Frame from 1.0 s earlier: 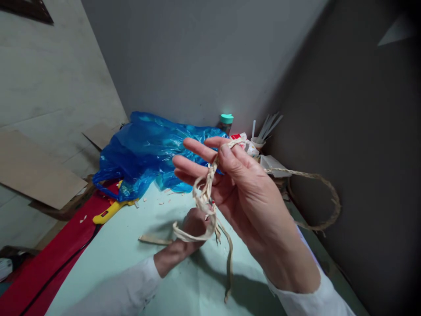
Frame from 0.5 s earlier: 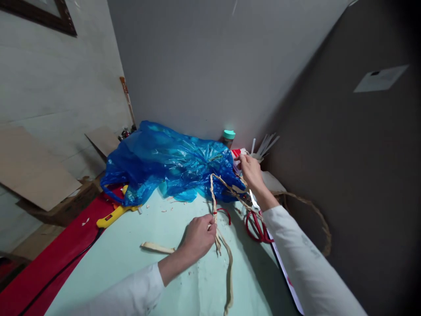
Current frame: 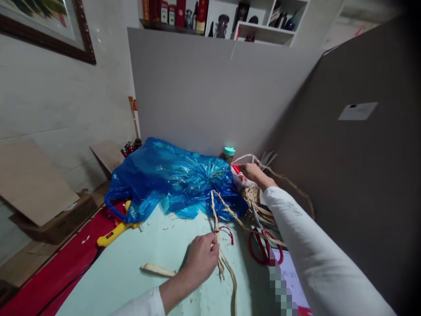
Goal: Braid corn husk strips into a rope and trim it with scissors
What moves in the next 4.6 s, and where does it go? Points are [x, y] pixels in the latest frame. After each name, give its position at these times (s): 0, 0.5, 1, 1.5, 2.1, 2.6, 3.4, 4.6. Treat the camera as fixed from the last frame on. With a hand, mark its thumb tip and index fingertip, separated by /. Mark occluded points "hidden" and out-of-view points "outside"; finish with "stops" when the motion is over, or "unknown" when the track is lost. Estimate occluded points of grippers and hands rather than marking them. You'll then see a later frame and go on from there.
blue plastic bag: [172, 178] [172, 178] [171, 178] [173, 180] [171, 166] stops
left hand: [215, 245]/[218, 253] [214, 245]/[218, 253] [215, 246]/[218, 251] [212, 210]/[211, 212] [194, 165]/[198, 163] [186, 167]/[192, 162] [191, 174]/[198, 164] [196, 177]/[207, 169]
right hand: [237, 170]/[238, 165] [218, 181]/[220, 176] [207, 180]/[207, 174] [208, 179]/[204, 180] [203, 173]/[206, 163] [215, 169]/[215, 163] [195, 179]/[197, 173] [201, 191]/[198, 189]

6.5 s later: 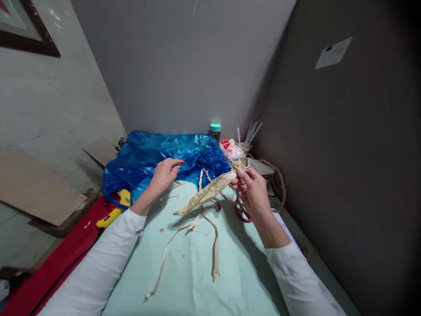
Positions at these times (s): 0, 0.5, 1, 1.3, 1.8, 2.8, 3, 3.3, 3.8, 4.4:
wide dried corn husk: [208, 193] [213, 194] [215, 184] [214, 187] [215, 182] [212, 175] [210, 174] [210, 175] [211, 171] [215, 169]
left hand: [179, 169]/[186, 165] [210, 202]/[204, 207] [203, 202]/[203, 206] [203, 195]/[205, 198] [202, 197]/[203, 201] [204, 194]/[201, 193] [202, 194]/[199, 197] [204, 194]/[201, 199] [202, 198]/[201, 207] [214, 205]/[212, 207]
right hand: [236, 169]/[239, 174] [234, 171]/[235, 174] [208, 193]/[214, 200] [209, 189]/[215, 200] [206, 192]/[213, 202] [206, 189]/[207, 195] [200, 199]/[200, 200] [204, 198]/[202, 198] [211, 187]/[209, 196] [215, 186]/[215, 194]

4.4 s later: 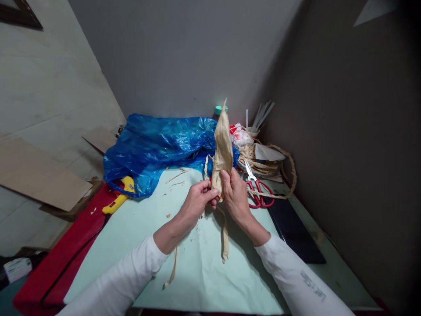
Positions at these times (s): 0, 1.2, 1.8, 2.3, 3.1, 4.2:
red-handled scissors: [255, 188] [255, 188] [251, 187] [250, 182] [226, 191] [225, 197]
wide dried corn husk: [223, 154] [234, 164] [211, 149] [202, 139] [192, 130] [227, 144]
left hand: [223, 191]/[220, 193] [223, 195]/[221, 194] [201, 175]/[196, 180] [198, 169]/[195, 172] [190, 164]/[186, 169] [203, 177]/[205, 181]
right hand: [223, 172]/[222, 180] [225, 171]/[220, 178] [258, 179]/[258, 180] [252, 180]/[259, 175] [223, 186]/[218, 176] [214, 191]/[215, 198]

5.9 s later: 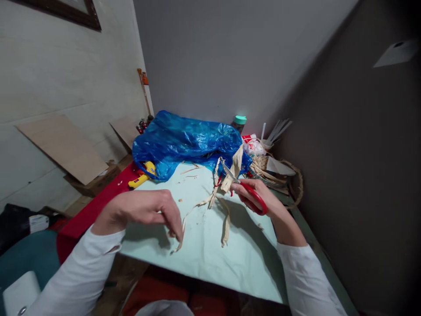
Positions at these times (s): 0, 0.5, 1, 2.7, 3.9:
red-handled scissors: [249, 193] [259, 177] [262, 175] [254, 223] [265, 207]
wide dried corn husk: [234, 170] [234, 170] [235, 173] hidden [219, 165]
left hand: [172, 227]/[186, 242] [214, 176]/[215, 174] [226, 182]/[229, 174] unknown
right hand: [232, 186]/[241, 198] [254, 173]/[259, 169] [264, 179]/[266, 171] [260, 233]/[258, 231] [273, 216]/[269, 204]

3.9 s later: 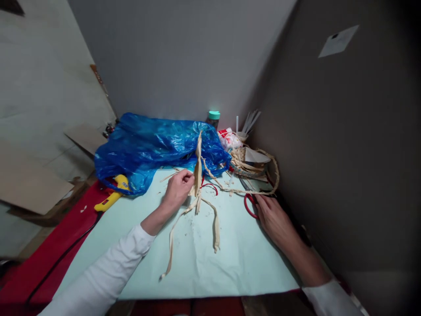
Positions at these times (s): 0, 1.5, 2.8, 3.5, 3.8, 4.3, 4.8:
wide dried corn husk: [198, 169] [205, 170] [207, 173] [205, 167] [219, 171] [216, 174] [198, 182]
narrow corn husk strip: hidden hidden hidden hidden [190, 162] [171, 155] [185, 156]
left hand: [194, 178]/[194, 182] [206, 186]/[201, 190] [202, 191]/[201, 194] [200, 181]/[198, 188] [182, 167]/[183, 176] [185, 168]/[183, 171] unknown
right hand: [258, 206]/[253, 195] [203, 186]/[203, 189] [202, 188]/[200, 190] [207, 181]/[203, 186] [227, 169]/[230, 179] [220, 173]/[221, 180] [203, 185]/[205, 187]

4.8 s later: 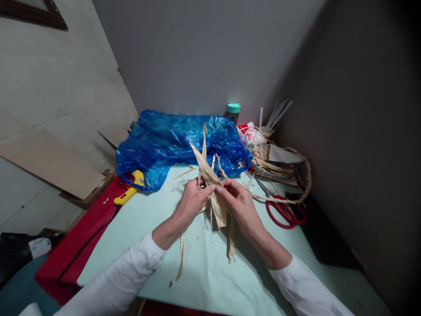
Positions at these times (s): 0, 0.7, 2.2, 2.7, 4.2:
braided corn husk rope: [214, 163] [214, 163] [214, 163] [214, 163] [213, 174]
wide dried corn husk: [212, 183] [207, 194] [208, 176] [241, 194] [309, 218]
narrow corn husk strip: [198, 154] [219, 157] [204, 151] [225, 172] [212, 203]
corn husk strip: hidden hidden [311, 187] [312, 199] [312, 199]
right hand: [218, 186]/[220, 189] [217, 189]/[218, 193] [321, 188]/[319, 190] [249, 184]/[246, 191] [221, 205]/[229, 209]

